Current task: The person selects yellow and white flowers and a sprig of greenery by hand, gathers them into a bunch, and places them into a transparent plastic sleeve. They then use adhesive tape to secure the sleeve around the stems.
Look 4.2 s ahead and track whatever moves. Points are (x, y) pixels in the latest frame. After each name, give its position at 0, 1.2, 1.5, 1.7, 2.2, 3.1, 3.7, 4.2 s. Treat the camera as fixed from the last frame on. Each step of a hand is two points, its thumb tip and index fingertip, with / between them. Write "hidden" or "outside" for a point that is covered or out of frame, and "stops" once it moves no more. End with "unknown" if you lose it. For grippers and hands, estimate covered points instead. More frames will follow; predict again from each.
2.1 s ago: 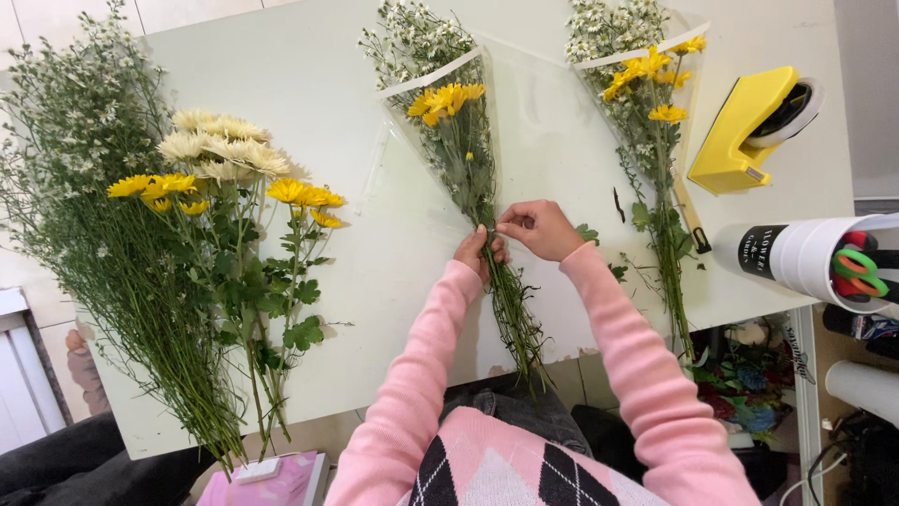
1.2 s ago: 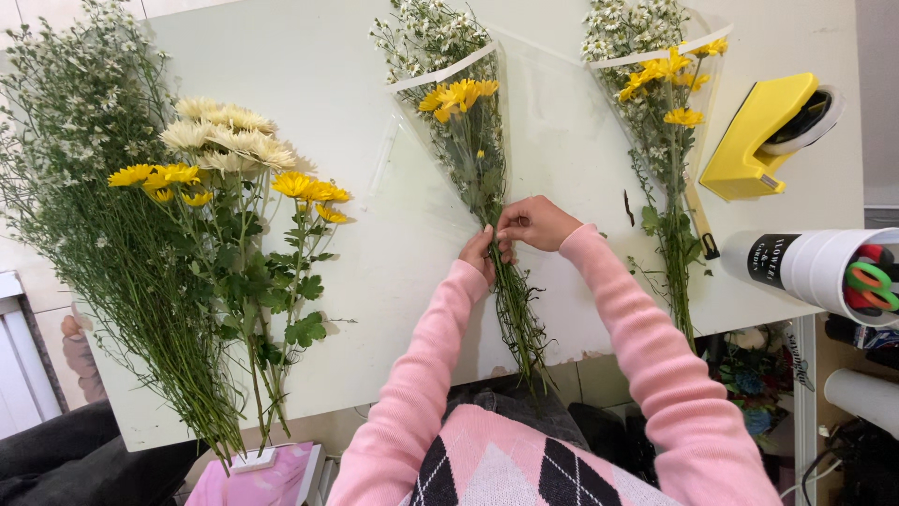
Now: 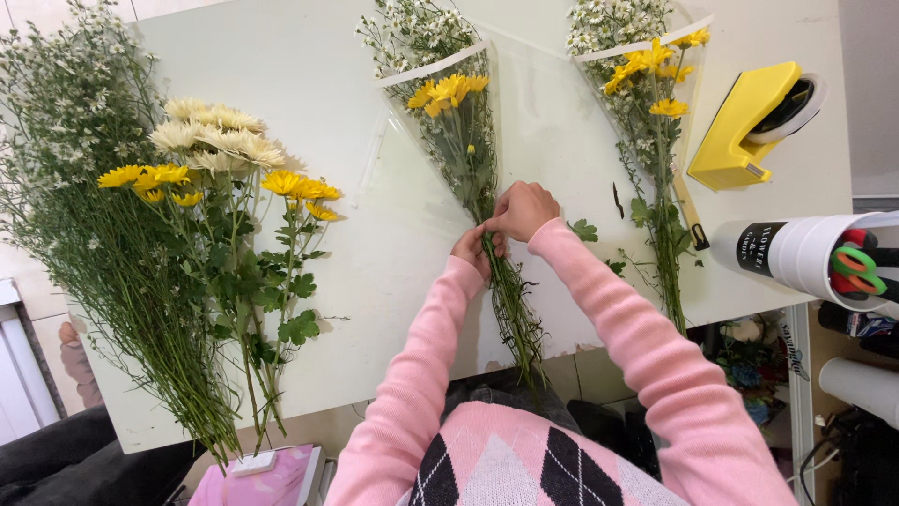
left hand: (483, 224)/(493, 227) (481, 231)/(496, 227) (483, 230)/(497, 225) (486, 230)/(498, 225) (488, 228)/(496, 223) (482, 220)/(485, 217) (484, 216)/(483, 215) (481, 222)/(471, 223)
right hand: (486, 226)/(495, 224) (496, 228)/(500, 210) (495, 225)/(512, 212) (490, 230)/(487, 230) (492, 228)/(494, 237) (493, 220)/(506, 216) (730, 150)/(753, 139) (764, 141)/(775, 144)

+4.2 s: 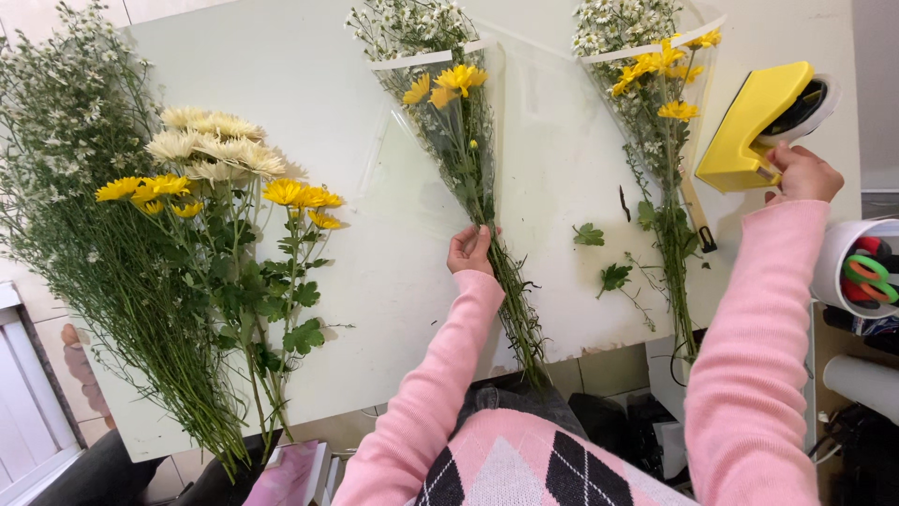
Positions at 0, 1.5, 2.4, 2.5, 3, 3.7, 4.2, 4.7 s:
right hand: (772, 144)/(784, 148) (487, 223)/(512, 184) (481, 226)/(509, 182) (490, 211)/(509, 183) (559, 184)/(563, 177) (489, 236)/(487, 204) (483, 230)/(477, 204) (492, 228)/(489, 203)

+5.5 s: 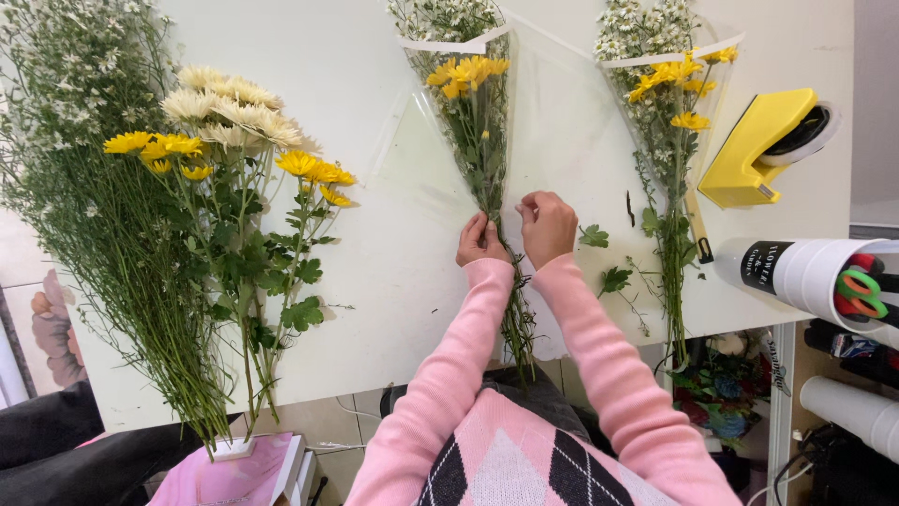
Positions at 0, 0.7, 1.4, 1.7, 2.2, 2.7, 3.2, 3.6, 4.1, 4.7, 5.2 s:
bouquet of yellow and white flowers in a clear sleeve: (480, 142) (491, 136) (506, 227) (507, 230) (513, 221) (521, 215) (523, 216) (523, 213) (519, 217) stops
left hand: (490, 223)/(483, 213) (493, 207)/(490, 207) (450, 186)/(418, 157) (484, 177)/(474, 153) (482, 156)/(483, 133) (488, 145)/(490, 123) (505, 149)/(496, 114) (455, 165)/(455, 130) (474, 101)/(488, 91) (461, 126)/(455, 108) (493, 147)/(491, 127)
right hand: (516, 207)/(524, 205) (493, 205)/(495, 210) (530, 287)/(539, 287) (529, 290)/(536, 290) (530, 284)/(535, 279) (534, 283)/(547, 271) (506, 139)/(503, 125) (515, 135)/(521, 134) (501, 145)/(504, 141) (504, 138)/(505, 134) (560, 217)/(560, 204)

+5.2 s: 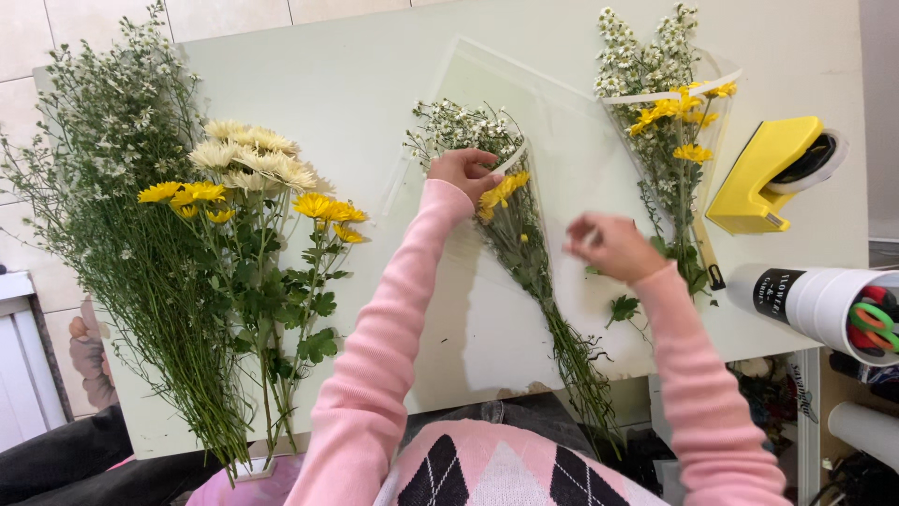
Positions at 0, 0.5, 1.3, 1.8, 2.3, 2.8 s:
bouquet of yellow and white flowers in a clear sleeve: (521, 247) (516, 244) (601, 390) (535, 303) (527, 215) (537, 200)
left hand: (498, 185)/(497, 165) (488, 172)/(487, 163) outside (507, 256)/(507, 246) (478, 91)/(464, 81) (467, 279)/(465, 267)
right hand: (566, 250)/(566, 236) (536, 320)/(533, 311) (565, 410)/(558, 397) (555, 380)/(545, 359) (550, 295)/(560, 273) (570, 292)/(585, 284)

